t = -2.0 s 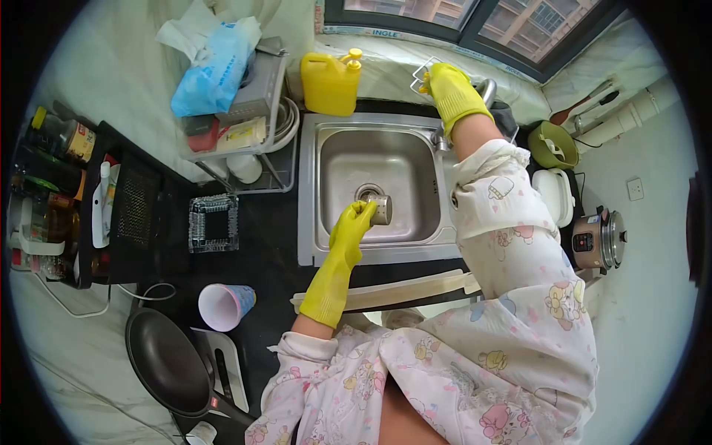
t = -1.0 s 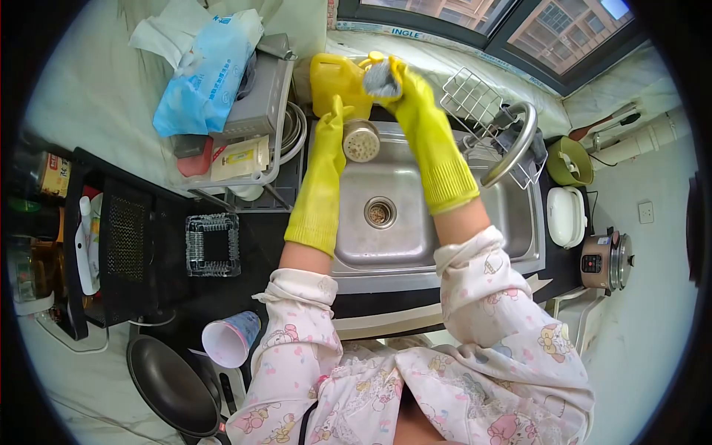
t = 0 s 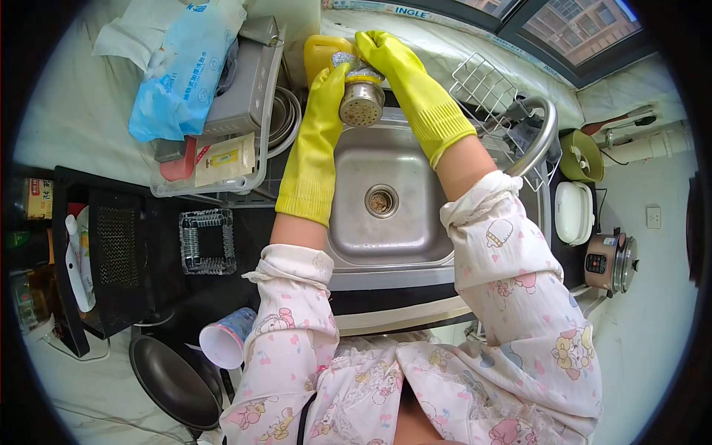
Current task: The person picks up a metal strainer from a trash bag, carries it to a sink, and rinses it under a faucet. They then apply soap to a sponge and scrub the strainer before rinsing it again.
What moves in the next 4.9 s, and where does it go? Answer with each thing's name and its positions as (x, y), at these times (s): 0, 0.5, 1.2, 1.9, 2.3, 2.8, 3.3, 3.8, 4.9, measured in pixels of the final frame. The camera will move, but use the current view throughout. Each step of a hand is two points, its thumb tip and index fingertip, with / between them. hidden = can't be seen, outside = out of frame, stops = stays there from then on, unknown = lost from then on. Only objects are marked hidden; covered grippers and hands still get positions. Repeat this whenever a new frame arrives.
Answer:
perforated metal sink strainer: (362, 103) (379, 203) (401, 210) (419, 217) (422, 218) (425, 220) (404, 202) (411, 205) hidden
yellow-edged scrubbing sponge: (358, 70) (392, 160) (417, 202) (439, 197) (420, 209) (434, 198) (438, 189) hidden (448, 190)
left hand: (345, 67)/(355, 64) (376, 152)/(386, 149) (392, 172)/(396, 172) (414, 187)/(426, 186) (403, 189)/(416, 187) (414, 190)/(424, 189) (405, 185)/(412, 184) (403, 184)/(413, 184) (436, 194)/(430, 213)
right hand: (357, 35)/(361, 38) (420, 147)/(392, 144) (438, 219)/(430, 201) (450, 219)/(438, 203) (435, 224)/(429, 206) (447, 212)/(435, 199) (433, 224)/(430, 205) (443, 210)/(439, 187) (455, 215)/(450, 202)

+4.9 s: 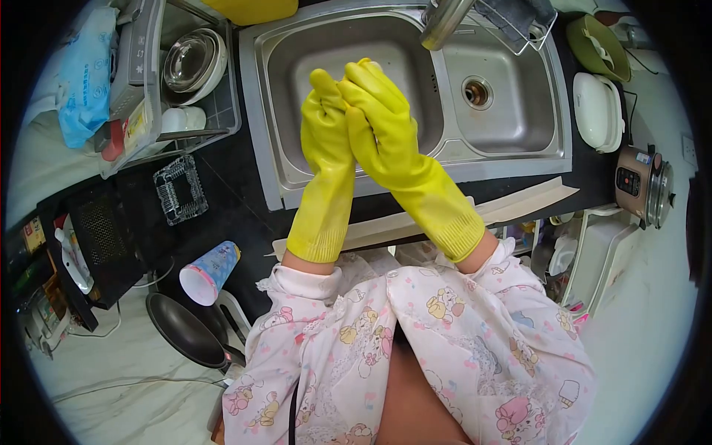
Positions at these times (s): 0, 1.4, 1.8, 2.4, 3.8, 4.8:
perforated metal sink strainer: hidden (349, 105) (360, 122) (337, 120) (352, 120) (358, 126)
yellow-edged scrubbing sponge: (365, 65) (363, 74) (366, 89) (367, 115) (384, 104) (389, 104)
left hand: (332, 73)/(357, 100) (285, 80)/(333, 92) (310, 72)/(351, 90) (307, 64)/(336, 91) (320, 68)/(344, 88) (309, 97)/(341, 109)
right hand: (373, 94)/(365, 79) (383, 70)/(352, 75) (375, 77)/(350, 77) (382, 79)/(364, 72) (382, 88)/(378, 102) (392, 82)/(368, 88)

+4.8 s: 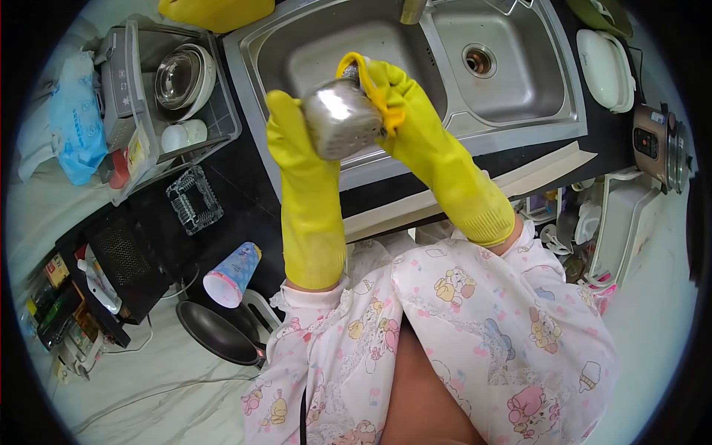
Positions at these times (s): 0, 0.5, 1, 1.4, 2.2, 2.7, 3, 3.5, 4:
perforated metal sink strainer: (343, 118) (336, 116) (323, 100) (354, 98) (333, 103) (315, 105) (317, 98) (337, 120) (339, 122)
yellow-edged scrubbing sponge: (373, 89) (372, 104) (384, 68) (377, 89) (364, 97) (347, 115) (355, 90) (368, 95) (380, 107)
left hand: (285, 99)/(324, 103) (281, 100)/(311, 92) (273, 92)/(289, 78) (317, 89)/(337, 83) (277, 102)/(318, 103) (280, 89)/(304, 74) (272, 88)/(295, 70) (320, 96)/(317, 66) (315, 95)/(305, 73)
right hand: (371, 66)/(347, 76) (365, 77)/(341, 90) (403, 43)/(372, 33) (363, 73)/(337, 56) (349, 92)/(329, 69) (345, 65)/(315, 65) (369, 45)/(346, 40) (345, 77)/(341, 94) (359, 83)/(358, 97)

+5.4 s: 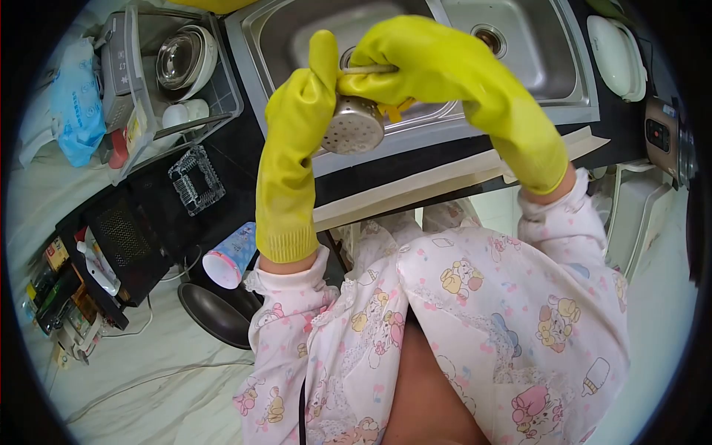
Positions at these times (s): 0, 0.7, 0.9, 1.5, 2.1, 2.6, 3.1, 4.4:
perforated metal sink strainer: (353, 122) (350, 81) (357, 83) (362, 52) (333, 39) (336, 43) (337, 66) (347, 78)
yellow-edged scrubbing sponge: (384, 91) (403, 70) (394, 55) (385, 75) (373, 57) (362, 74) (393, 62) (389, 60)
left hand: (327, 56)/(336, 79) (303, 45)/(313, 40) (309, 42)/(327, 43) (356, 61)/(354, 59) (300, 66)/(338, 50) (287, 47)/(323, 34) (258, 46)/(304, 41) (299, 37)/(320, 36)
right hand: (355, 72)/(373, 60) (380, 38)/(375, 58) (363, 28)/(361, 47) (393, 26)/(370, 15) (365, 40)/(351, 13) (364, 31)/(356, 7) (420, 3)/outside (375, 35)/(358, 20)

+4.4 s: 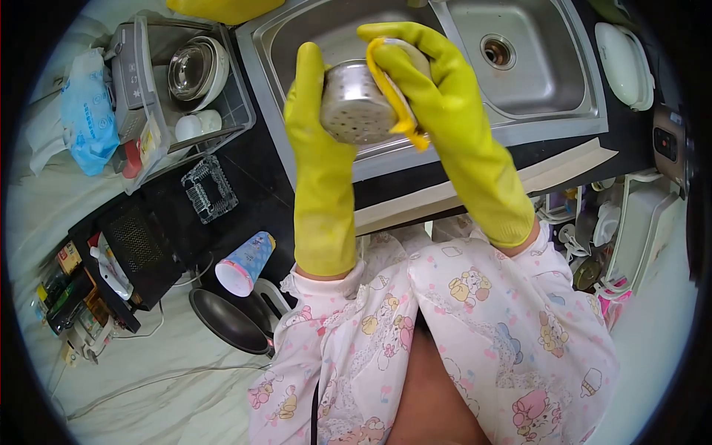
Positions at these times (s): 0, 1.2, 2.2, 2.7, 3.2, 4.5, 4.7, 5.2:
perforated metal sink strainer: (357, 103) (328, 86) (359, 53) (338, 83) hidden (352, 87) (353, 76) (349, 68)
yellow-edged scrubbing sponge: (398, 87) (390, 111) (386, 106) (445, 118) (358, 108) (356, 84) (358, 64) (355, 57)
left hand: (309, 63)/(330, 60) (293, 69)/(333, 53) (347, 86)/(356, 53) (272, 75)/(327, 50) (317, 75)/(363, 63) (330, 58)/(359, 73) (328, 46)/(358, 56) (326, 41)/(359, 46)
right hand: (384, 62)/(367, 44) (382, 95)/(370, 54) (387, 64)/(375, 52) (464, 78)/(446, 64) (325, 68)/(323, 18) (388, 100)/(357, 92) (367, 96)/(349, 77) (375, 94)/(351, 74)

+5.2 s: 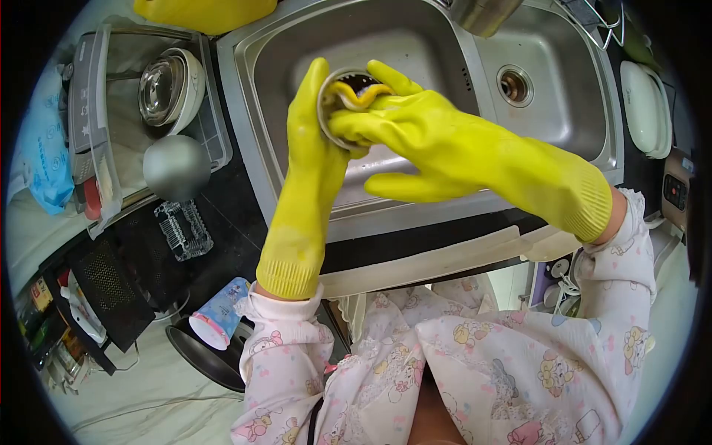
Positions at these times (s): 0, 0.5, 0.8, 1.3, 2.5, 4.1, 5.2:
perforated metal sink strainer: (347, 108) (370, 90) (361, 115) (315, 70) (320, 73) (372, 107) (388, 108)
yellow-edged scrubbing sponge: (356, 96) (372, 105) (357, 99) (354, 89) (363, 81) (419, 121) (498, 100)
left hand: (317, 68)/(363, 77) (322, 52)/(378, 62) (332, 65)/(383, 88) (295, 72)/(321, 49) (322, 79)/(330, 59) (387, 108)/(376, 83) (355, 77)/(414, 84)
right hand: (379, 151)/(348, 121) (374, 163)/(364, 121) (378, 122)/(353, 105) (362, 144)/(332, 109) (371, 131)/(349, 97) (413, 159)/(412, 148) (495, 30)/(500, 14)

